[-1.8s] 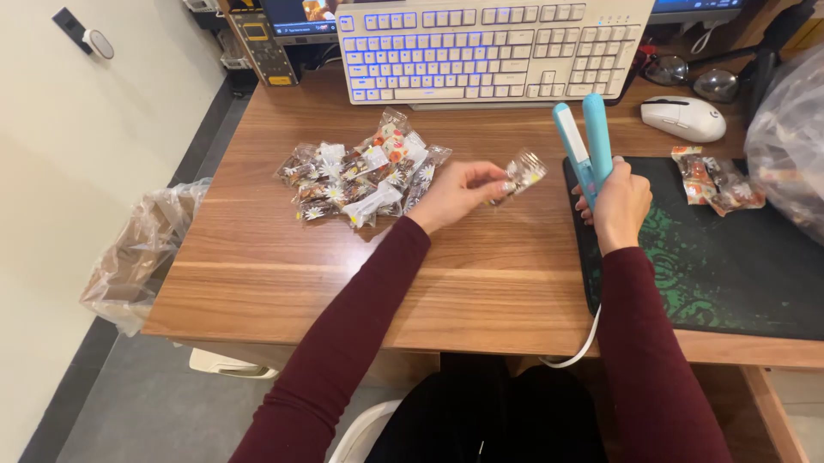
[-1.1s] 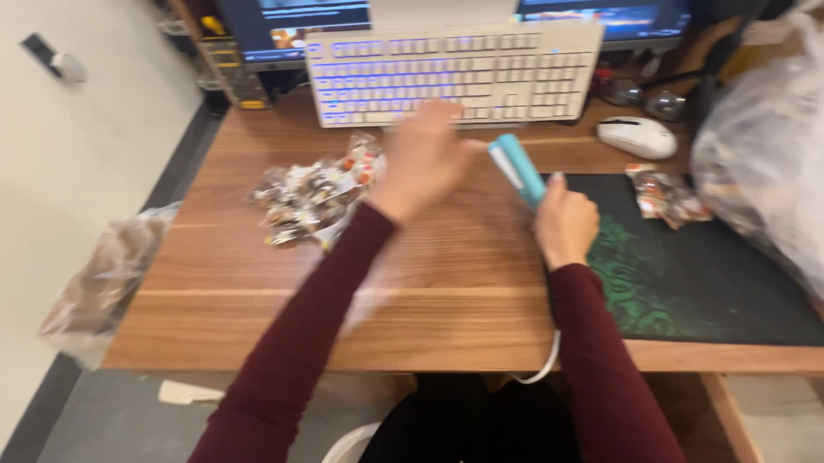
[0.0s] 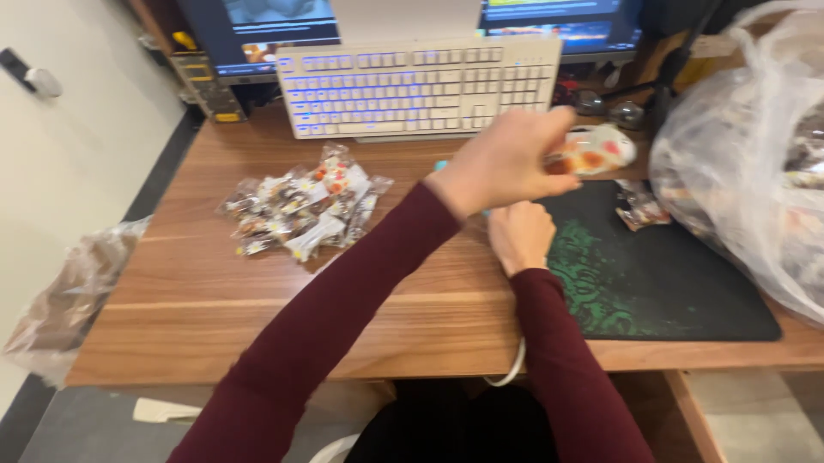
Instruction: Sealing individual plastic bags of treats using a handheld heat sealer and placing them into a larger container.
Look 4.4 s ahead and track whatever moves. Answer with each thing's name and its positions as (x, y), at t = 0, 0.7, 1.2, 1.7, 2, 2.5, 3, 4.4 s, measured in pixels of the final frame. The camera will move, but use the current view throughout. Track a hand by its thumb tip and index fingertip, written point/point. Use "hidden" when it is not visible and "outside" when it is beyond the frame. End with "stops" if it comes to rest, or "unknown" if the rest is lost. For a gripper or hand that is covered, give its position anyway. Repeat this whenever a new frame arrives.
turquoise handheld heat sealer: (482, 206) (481, 191) (465, 207) (464, 216) stops
orange-patterned treat bag: (586, 154) (423, 210) (427, 227) (434, 240) stops
left hand: (574, 187)/(554, 151) (436, 228)/(422, 216) (442, 235)/(428, 227) (434, 192)/(431, 217) (433, 196)/(432, 216) (433, 196)/(429, 219) stops
right hand: (506, 203)/(511, 220) (506, 181)/(495, 229) (488, 191)/(496, 234) (486, 195)/(500, 232) (476, 198)/(493, 229) (483, 198)/(493, 232) stops

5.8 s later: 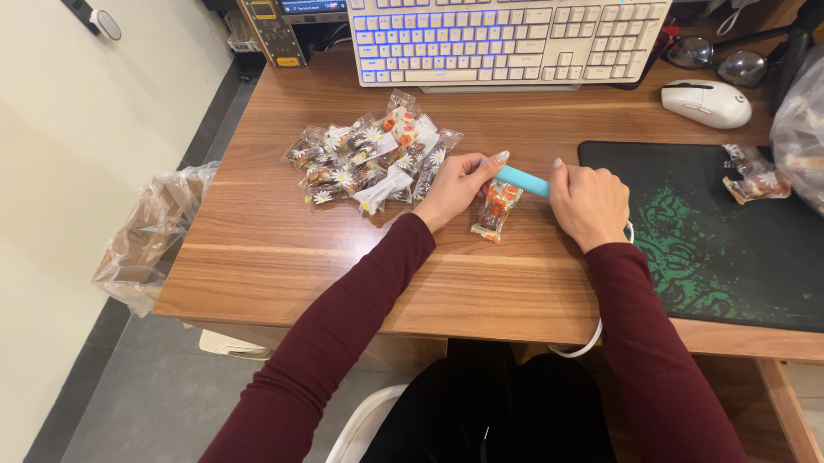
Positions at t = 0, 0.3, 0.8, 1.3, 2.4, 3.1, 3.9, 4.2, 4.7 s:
turquoise handheld heat sealer: (532, 184) (531, 183) (532, 182) (578, 146) (547, 178) (553, 155) (557, 160) (545, 167) (547, 168)
orange-patterned treat bag: (497, 210) (496, 209) (499, 209) (511, 182) (386, 133) stops
orange-patterned treat bag: (757, 188) (757, 188) (757, 188) (757, 188) (758, 194) (572, 156) (510, 167) (513, 175) (515, 177)
left hand: (503, 157)/(495, 182) (503, 157)/(494, 183) (505, 160)/(497, 181) (519, 215)/(512, 207) (783, 200)/(783, 187) (577, 152)/(590, 128) (522, 169)/(507, 180) (530, 180)/(513, 180) (530, 182)/(516, 185)
right hand: (560, 164)/(566, 202) (561, 163)/(567, 202) (564, 160)/(569, 201) (607, 139)/(578, 191) (591, 162)/(584, 192) (591, 156)/(586, 184) (593, 149)/(583, 195) (575, 154)/(572, 199) (578, 155)/(574, 202)

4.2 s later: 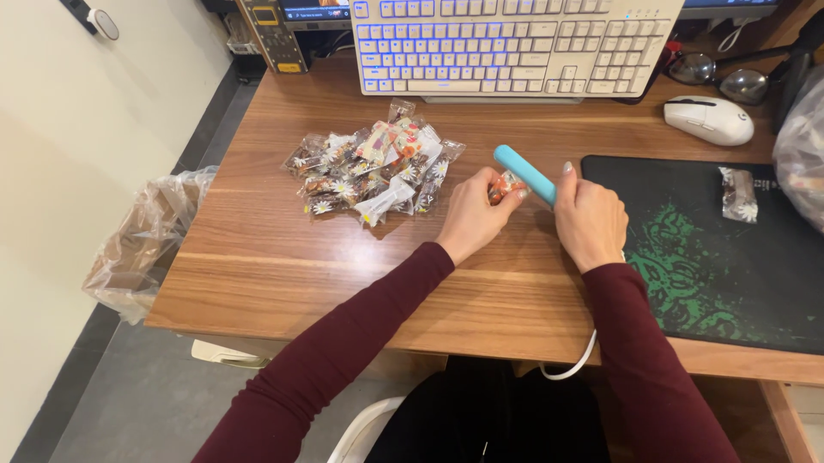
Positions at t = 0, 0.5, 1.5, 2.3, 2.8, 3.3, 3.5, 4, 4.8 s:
orange-patterned treat bag: (503, 188) (506, 190) (500, 216) (499, 217) (499, 217) (498, 217) (498, 218) (498, 218) (512, 199)
left hand: (520, 193)/(504, 192) (520, 195)/(507, 197) (505, 162)/(499, 188) (504, 162)/(499, 186) (502, 164)/(498, 186) (502, 163)/(498, 186) (503, 163)/(498, 187) (503, 162)/(497, 188) (522, 209)/(520, 205)
right hand: (565, 168)/(562, 212) (569, 169)/(564, 216) (564, 174)/(569, 216) (567, 178)/(571, 217) (567, 178)/(569, 217) (569, 178)/(570, 218) (569, 178)/(570, 218) (568, 178)/(570, 218) (582, 170)/(583, 205)

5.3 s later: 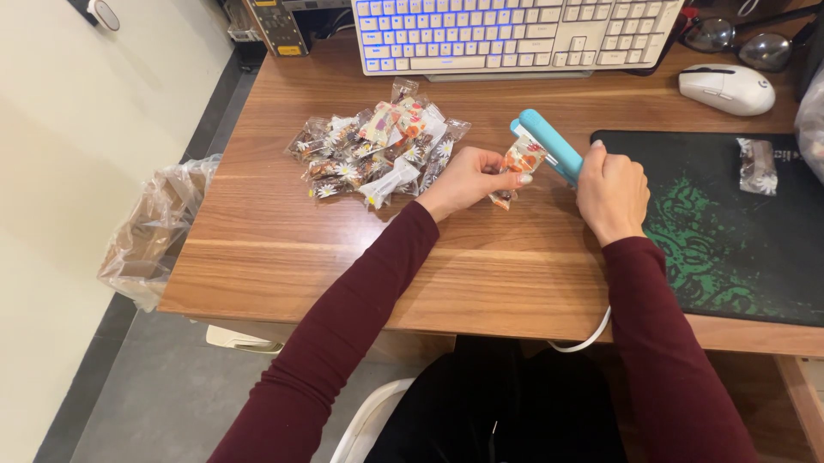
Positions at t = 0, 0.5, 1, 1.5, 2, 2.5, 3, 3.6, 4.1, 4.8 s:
turquoise handheld heat sealer: (558, 150) (549, 158) (549, 159) (548, 160) (544, 169) (544, 172) (545, 172) (545, 175) (545, 175) (543, 168)
orange-patterned treat bag: (516, 168) (514, 177) (514, 179) (514, 180) (508, 191) stops
left hand: (529, 182)/(521, 182) (533, 183)/(525, 182) (532, 186)/(525, 184) (531, 186)/(523, 185) (516, 143)/(512, 168) (517, 147)/(509, 171) (520, 146)/(511, 171) (521, 151)/(511, 172) (518, 154)/(512, 169) (513, 147)/(507, 163)
right hand: (598, 146)/(589, 184) (590, 149)/(586, 188) (591, 149)/(586, 190) (591, 150)/(588, 190) (581, 153)/(587, 189) (579, 153)/(584, 193) (571, 153)/(578, 193) (574, 157)/(581, 191) (574, 155)/(583, 187) (570, 149)/(579, 179)

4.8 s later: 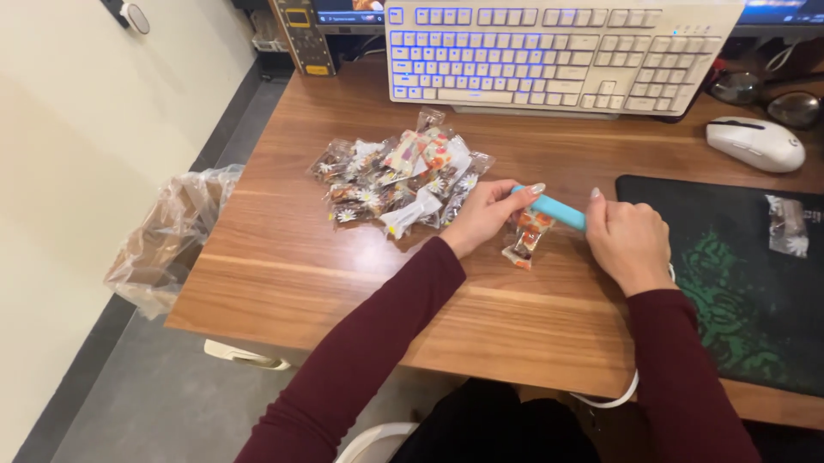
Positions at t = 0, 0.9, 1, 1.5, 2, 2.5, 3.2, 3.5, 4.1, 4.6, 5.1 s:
turquoise handheld heat sealer: (564, 213) (570, 220) (569, 219) (567, 221) (567, 222) (566, 220) (566, 220) (566, 219) (620, 191) (611, 192) (609, 195)
orange-patterned treat bag: (528, 238) (541, 237) (543, 238) (534, 238) (526, 238) (527, 235) (528, 237) (527, 235) (540, 207) (411, 130) (376, 114)
left hand: (538, 193)/(530, 207) (537, 201)/(532, 217) (537, 204)/(530, 219) (542, 204)/(534, 214) (542, 203)/(533, 217) (551, 202)/(534, 224) (548, 200)/(532, 222) (547, 203)/(536, 220) (543, 226)/(540, 228) (417, 145)/(407, 143) (456, 201)/(447, 152)
right hand: (593, 198)/(599, 226) (604, 205)/(612, 234) (604, 205)/(614, 233) (599, 205)/(603, 236) (596, 207)/(600, 242) (599, 205)/(601, 242) (598, 205)/(599, 243) (599, 203)/(600, 243) (668, 195)/(645, 227) (656, 192)/(641, 222) (653, 194)/(644, 222)

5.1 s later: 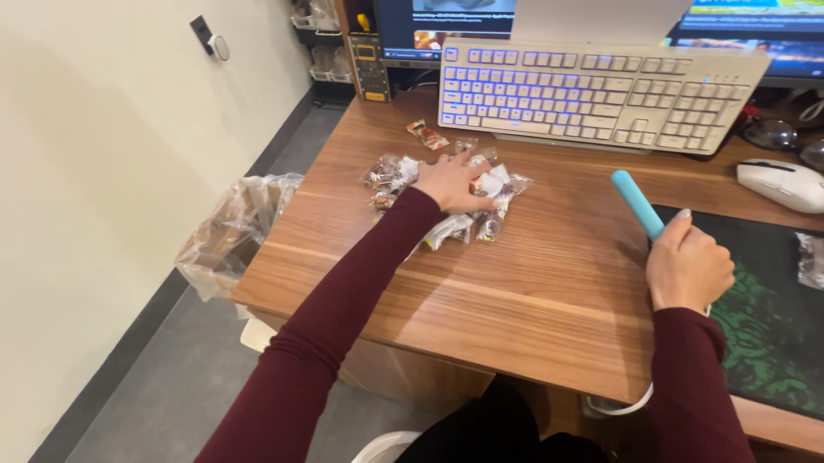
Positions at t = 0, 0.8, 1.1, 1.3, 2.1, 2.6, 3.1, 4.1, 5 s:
turquoise handheld heat sealer: (644, 213) (609, 223) (603, 219) (605, 214) (655, 196) (617, 209) (605, 215) (603, 219) (602, 227)
daisy-print treat bag: (811, 260) (822, 263) (801, 268) (778, 274) (543, 229) (570, 213) (571, 216) (565, 232) (562, 240)
left hand: (499, 205)/(493, 164) outside outside outside (557, 256)/(528, 221) (577, 231)/(552, 212) (583, 227)/(558, 214) (577, 213)/(555, 212) (573, 196)/(559, 218)
right hand: (687, 213)/(677, 241) (644, 212)/(647, 240) (639, 211)/(634, 236) (652, 209)/(646, 235) (702, 187)/(650, 245) (647, 195)/(619, 249) (638, 202)/(629, 255) (637, 206)/(632, 253) (630, 207)/(629, 255)

